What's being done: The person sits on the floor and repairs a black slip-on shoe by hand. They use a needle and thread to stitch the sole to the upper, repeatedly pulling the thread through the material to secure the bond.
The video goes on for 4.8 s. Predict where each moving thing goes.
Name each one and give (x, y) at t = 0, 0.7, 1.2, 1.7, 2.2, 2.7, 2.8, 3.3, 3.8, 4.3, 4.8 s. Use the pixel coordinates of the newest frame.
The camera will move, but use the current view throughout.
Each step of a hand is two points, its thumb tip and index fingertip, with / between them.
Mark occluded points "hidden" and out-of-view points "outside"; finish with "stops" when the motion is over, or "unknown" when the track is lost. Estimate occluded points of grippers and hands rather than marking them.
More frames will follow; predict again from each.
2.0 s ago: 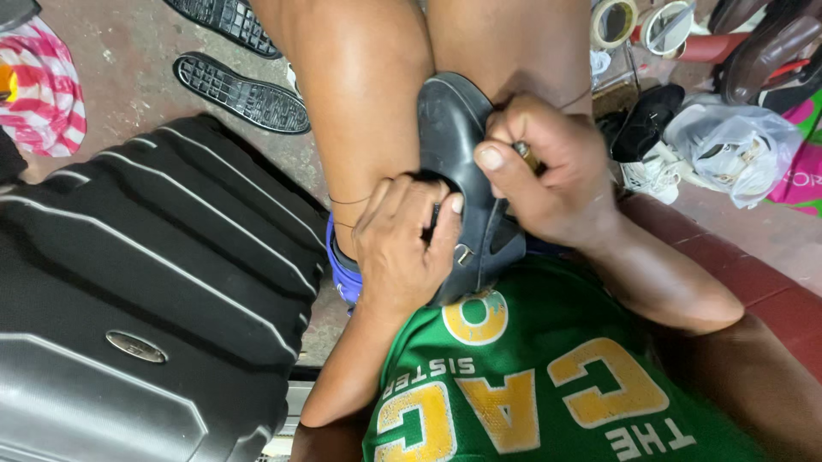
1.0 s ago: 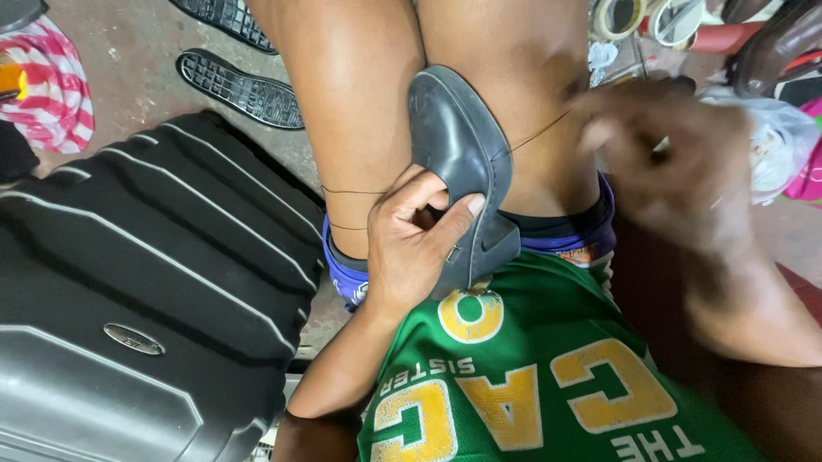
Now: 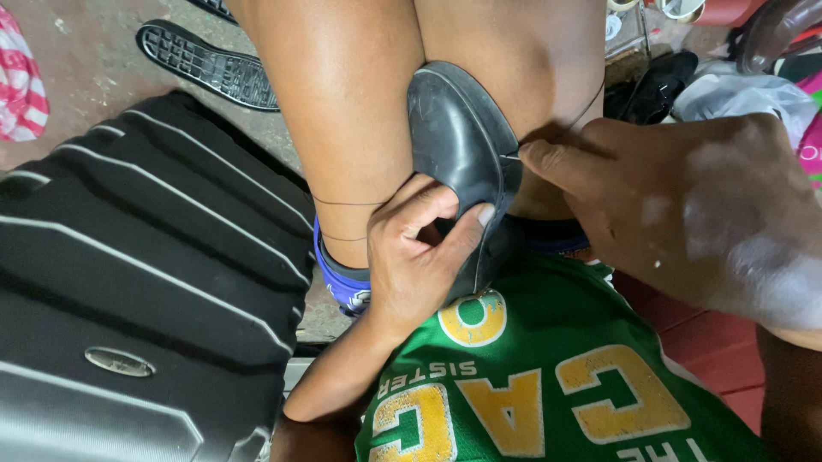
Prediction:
black slip-on shoe: (465, 173) (457, 172) (478, 202) (495, 195) (488, 176) (483, 179) (484, 172) (488, 164) (480, 168) (515, 183) (515, 183)
brass-handled stitching awl: (533, 160) (518, 155) (585, 160) (611, 152) (604, 166) (584, 179) (584, 175) (568, 171) (596, 122) (661, 159) (609, 169)
black thread: (349, 203) (349, 203) (368, 245) (441, 217) (334, 218) (339, 222) (338, 217) (343, 209) (549, 133) (590, 161) (557, 172)
left hand: (487, 210)/(466, 211) (480, 210)/(462, 210) (288, 223)/(300, 225) (413, 246)/(397, 246) (439, 197)/(457, 189) (459, 192)/(471, 191) (466, 189)/(478, 178) (467, 185)/(472, 196) (460, 192)/(464, 192) (585, 217)/(592, 193) (495, 203)/(505, 144)
right hand: (581, 192)/(545, 144) (543, 153)/(546, 148) (559, 172)/(566, 156) (578, 158)/(588, 144) (554, 172)/(558, 152) (560, 194)/(563, 170) (558, 194)/(564, 168) (554, 177)/(584, 164) (564, 161)/(637, 121) (613, 172)/(676, 164) (566, 174)/(598, 158)

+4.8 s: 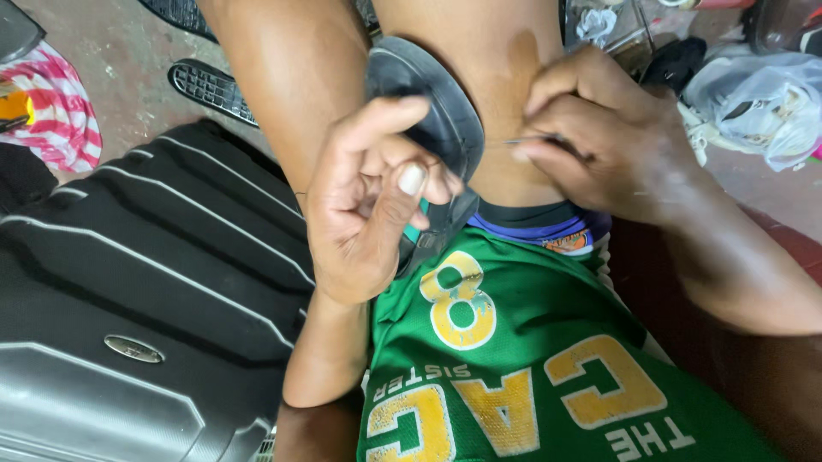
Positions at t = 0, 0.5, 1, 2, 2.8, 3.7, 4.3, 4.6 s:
black slip-on shoe: (430, 141) (430, 141) (430, 141) (403, 153) (431, 145) (424, 156) (437, 147) (433, 145)
brass-handled stitching awl: (550, 139) (532, 138) (518, 137) (491, 134) (542, 142) (531, 136) (524, 133) (514, 138)
black thread: (495, 142) (504, 180) (520, 108) (338, 193) (356, 196) (384, 179) (539, 81) (539, 81)
left hand: (419, 166)/(416, 110) (502, 186)/(457, 79) (504, 196)/(443, 74) (244, 206)/(240, 244) (373, 183)/(351, 217) (434, 189)/(409, 200) (456, 189)/(446, 166) (455, 185)/(438, 182)
right hand: (512, 148)/(537, 129) (492, 128)/(511, 120) (605, 138)/(599, 112) (432, 171)/(452, 77) (513, 161)/(537, 143) (462, 125)/(485, 140) (542, 138)/(525, 118) (528, 140)/(494, 120)

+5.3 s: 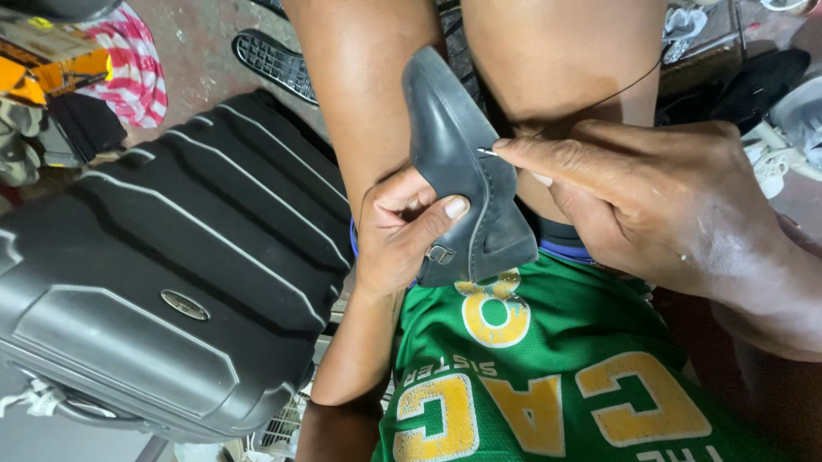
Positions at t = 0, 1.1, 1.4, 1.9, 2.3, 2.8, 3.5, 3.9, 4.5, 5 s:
black slip-on shoe: (462, 169) (467, 158) (460, 156) (472, 161) (476, 148) (472, 155) (474, 158) (460, 165) (478, 162) (460, 158)
brass-handled stitching awl: (520, 158) (511, 134) (500, 132) (554, 120) (595, 127) (600, 141) (573, 148) (548, 151) (581, 156) (583, 134)
black thread: (604, 98) (604, 98) (541, 99) (419, 103) (330, 106) (436, 199) hidden hidden hidden (583, 80)
left hand: (464, 205)/(468, 176) (480, 192)/(473, 184) (472, 191)/(464, 182) (414, 195)/(428, 183) (428, 203)/(396, 146) (372, 231)/(373, 232) (436, 160)/(444, 171) (444, 157)/(457, 143) (466, 167)/(476, 159) (450, 174)/(463, 169)
right hand: (554, 170)/(513, 143) (556, 137)/(530, 122) (532, 135)/(543, 124) (528, 124)/(554, 118) (551, 127)/(563, 120) (547, 142)/(563, 131) (542, 166)/(550, 148) (535, 170)/(545, 145) (543, 172)/(555, 152) (540, 175)/(542, 147)

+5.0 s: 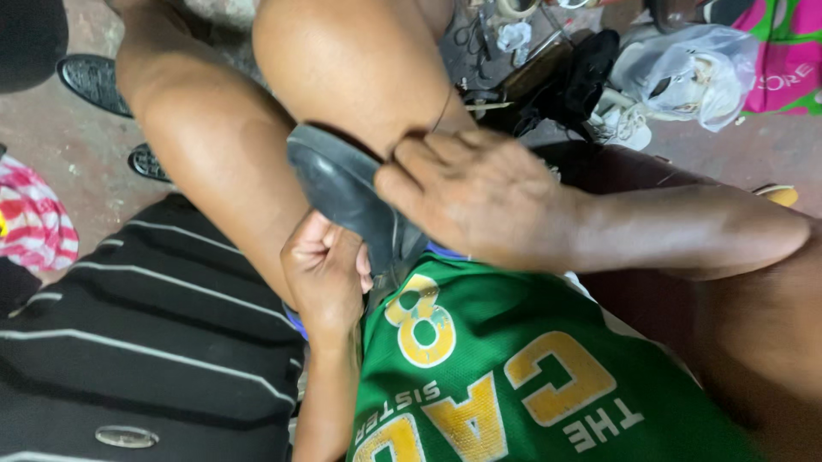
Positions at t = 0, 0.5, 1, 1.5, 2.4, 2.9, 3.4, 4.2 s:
brass-handled stitching awl: (444, 161) (448, 142) (504, 151) (444, 177) (435, 195) (431, 204) (430, 174) (458, 178)
black thread: (443, 109) (419, 151) (430, 163) (389, 185) (446, 153) (423, 136) (448, 96) (419, 141)
left hand: (355, 222)/(364, 215) (365, 211)/(372, 224) (378, 244)/(352, 234) (363, 201)/(350, 190) (427, 221)/(337, 143) (399, 241)/(351, 174) (353, 243)/(336, 226) (342, 234)/(286, 221)
right hand: (423, 205)/(413, 182) (423, 188)/(488, 150) (458, 164)/(515, 147) (407, 197)/(410, 156) (608, 102)/(608, 91) (453, 183)/(433, 157) (389, 228)/(380, 141) (444, 231)/(403, 112)

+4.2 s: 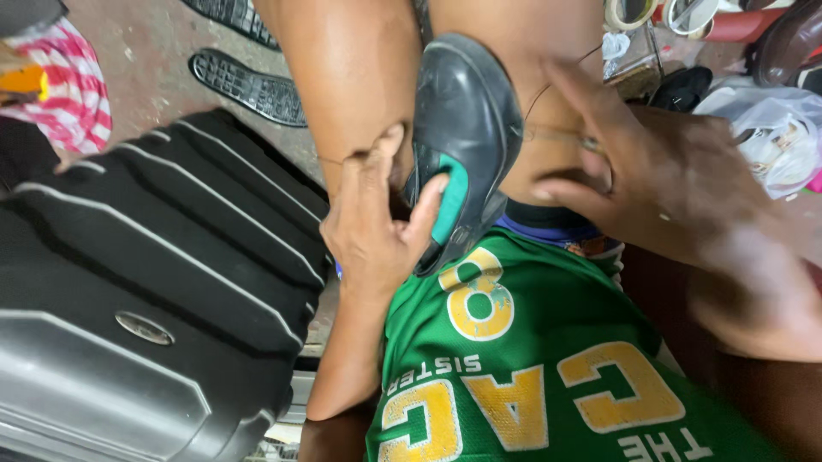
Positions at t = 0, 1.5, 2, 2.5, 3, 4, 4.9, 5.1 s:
black slip-on shoe: (462, 151) (457, 151) (465, 143) (467, 145) (468, 146) (461, 142) (485, 134) (492, 134)
brass-handled stitching awl: (584, 142) hidden (557, 136) (565, 134) (542, 127) (523, 114) (618, 131) (606, 140)
black thread: (539, 100) (352, 167) (349, 167) (349, 167) (349, 167) (349, 167) (346, 159) (343, 170)
left hand: (437, 174)/(392, 143) (437, 186)/(418, 196) (478, 187)/(472, 162) (479, 190)/(475, 166) (482, 191)/(476, 155) (430, 189)/(432, 181) (379, 184)/(393, 186) (452, 173)/(473, 181)
right hand: (540, 198)/(556, 56) (515, 95)/(528, 116) (568, 138)/(547, 112) (570, 136)/(531, 106) (572, 140)/(535, 107) (524, 113)/(545, 104) (563, 139)/(574, 127) (560, 152)/(575, 130)

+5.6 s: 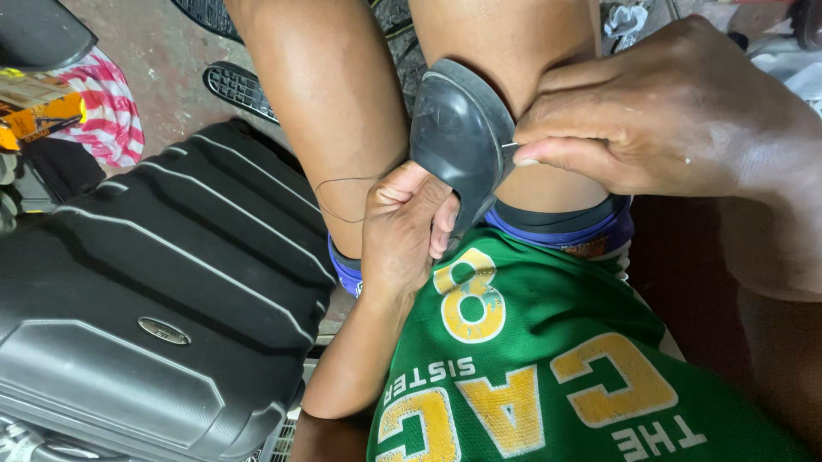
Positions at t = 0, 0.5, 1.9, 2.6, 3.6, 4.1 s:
black slip-on shoe: (462, 151) (463, 148) (441, 142) (441, 142) (441, 142) (412, 154)
brass-handled stitching awl: (546, 142) (528, 144) (600, 155) (524, 170) (605, 117) (525, 116)
black thread: (337, 181) (342, 173) (545, 113) (485, 177) (534, 114) (531, 123)
left hand: (446, 173)/(459, 175) (457, 176)/(466, 184) (518, 141)/(509, 127) (517, 176)/(490, 80) (371, 182)/(347, 137) (386, 188)/(362, 216)
right hand: (527, 166)/(531, 142) (512, 156)/(542, 135) (539, 179)/(589, 137) (520, 171)/(502, 160) (599, 115)/(568, 57) (457, 164)/(480, 61)

